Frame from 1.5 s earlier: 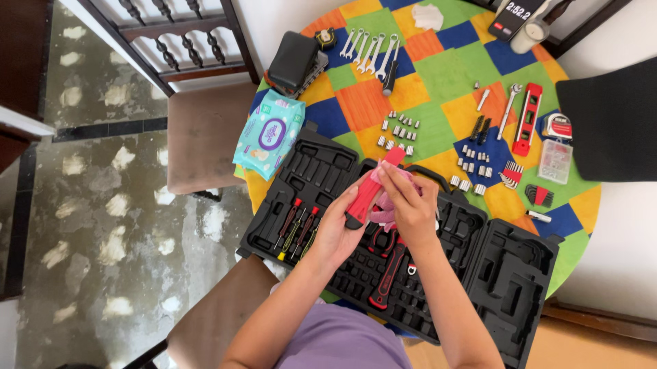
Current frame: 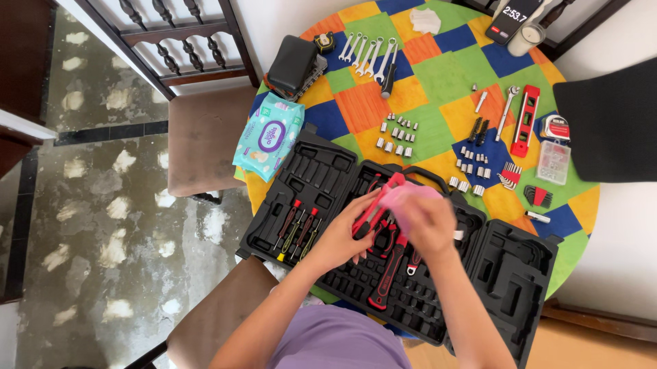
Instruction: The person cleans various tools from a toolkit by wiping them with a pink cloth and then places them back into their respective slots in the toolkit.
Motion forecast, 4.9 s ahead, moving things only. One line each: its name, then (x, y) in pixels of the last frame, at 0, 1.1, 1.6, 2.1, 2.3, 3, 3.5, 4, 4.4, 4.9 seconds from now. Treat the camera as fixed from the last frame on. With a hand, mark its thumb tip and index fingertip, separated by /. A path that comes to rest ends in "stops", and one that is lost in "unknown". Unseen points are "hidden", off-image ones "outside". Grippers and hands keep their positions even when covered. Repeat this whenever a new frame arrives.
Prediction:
red utility knife: (377, 204) (359, 210) (321, 191) (284, 203) (284, 207) (262, 193) (269, 207) (274, 213) stops
pink cloth: (409, 202) (415, 219) (421, 202) (484, 251) (490, 254) stops
left hand: (373, 238)/(383, 200) (354, 228)/(358, 210) (314, 210)/(321, 193) (267, 224)/(275, 209) (269, 226)/(277, 210) (253, 219)/(252, 206) (263, 229)/(259, 221) (269, 227)/(253, 216) (271, 230)/(262, 220) (271, 231)/(264, 222)
right hand: (413, 198)/(407, 187) (456, 185)/(443, 177) (403, 223)/(398, 193) (482, 234)/(476, 214) (383, 201)/(376, 185) (296, 157)/(287, 157) (295, 175)/(289, 172) (290, 188)/(286, 185) (289, 189)/(289, 186) (288, 190)/(299, 179)

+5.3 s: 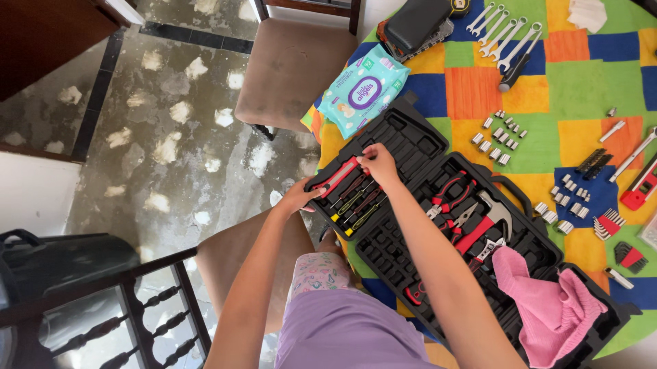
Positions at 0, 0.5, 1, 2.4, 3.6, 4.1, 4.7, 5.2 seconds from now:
pink cloth: (547, 307) (549, 299) (547, 320) (434, 266) (442, 248) (417, 260) (417, 260) (423, 291)
left hand: (323, 190)/(318, 179) (319, 184)/(311, 172) (369, 197)/(375, 188) (341, 185)/(358, 182) (333, 185)/(350, 182) (329, 185)/(345, 184) (315, 226)/(331, 223) (306, 255)/(321, 251)
right hand: (358, 160)/(368, 155) (514, 281)/(539, 271) (580, 333)/(588, 337) (413, 239)/(411, 229) (396, 219)/(398, 215) (377, 244)/(377, 237) (370, 261)/(364, 250) (395, 278)/(396, 263)

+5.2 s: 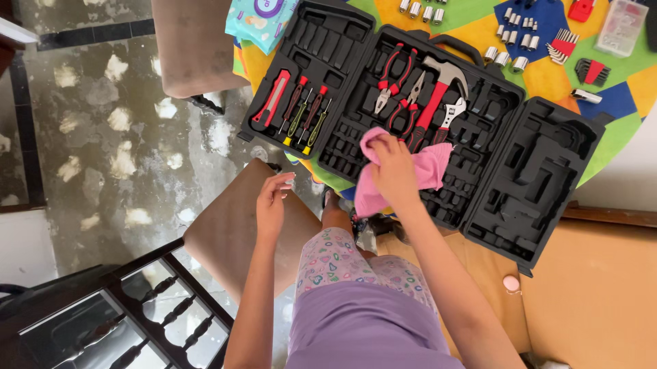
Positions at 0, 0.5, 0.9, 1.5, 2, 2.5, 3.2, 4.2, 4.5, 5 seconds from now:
pink cloth: (402, 171) (394, 169) (386, 161) (397, 240) (490, 204) (475, 207) (463, 201) (446, 210) (429, 201) (408, 192)
left hand: (280, 187)/(292, 177) (282, 187)/(296, 177) (277, 191)/(291, 180) (370, 233)/(375, 205) (384, 241)/(400, 231) (359, 230)/(374, 220) (359, 224)/(376, 215) (350, 227)/(368, 218) (341, 227)/(359, 216) (325, 227)/(341, 216)
right hand: (371, 170)/(366, 155) (346, 169)/(339, 162) (338, 158)/(326, 150) (406, 231)/(409, 206) (492, 192)/(501, 176) (475, 172)/(481, 162) (428, 190)/(434, 171) (412, 187)/(417, 160) (409, 167)/(404, 145) (332, 173)/(328, 162)

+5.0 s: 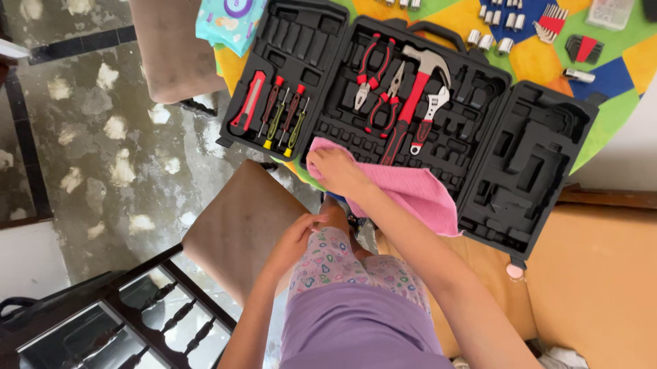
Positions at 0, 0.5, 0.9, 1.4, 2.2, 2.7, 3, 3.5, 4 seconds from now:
pink cloth: (395, 189) (422, 232) (429, 271) (342, 221) (358, 221) (420, 229) (431, 236) (412, 213) (437, 229)
left hand: (312, 229)/(327, 217) (400, 248)/(404, 234) (419, 255)/(426, 249) (325, 206)/(338, 201) (356, 219)/(357, 207) (357, 234)/(364, 218) (337, 223)/(346, 212) (330, 224)/(339, 215) (326, 226)/(336, 213)
right hand: (317, 173)/(312, 163) (428, 216)/(412, 216) (446, 202)/(436, 198) (321, 170)/(323, 161) (330, 181)/(325, 168) (424, 226)/(419, 207) (435, 208)/(432, 202) (410, 210)/(406, 192) (441, 217)/(439, 206)

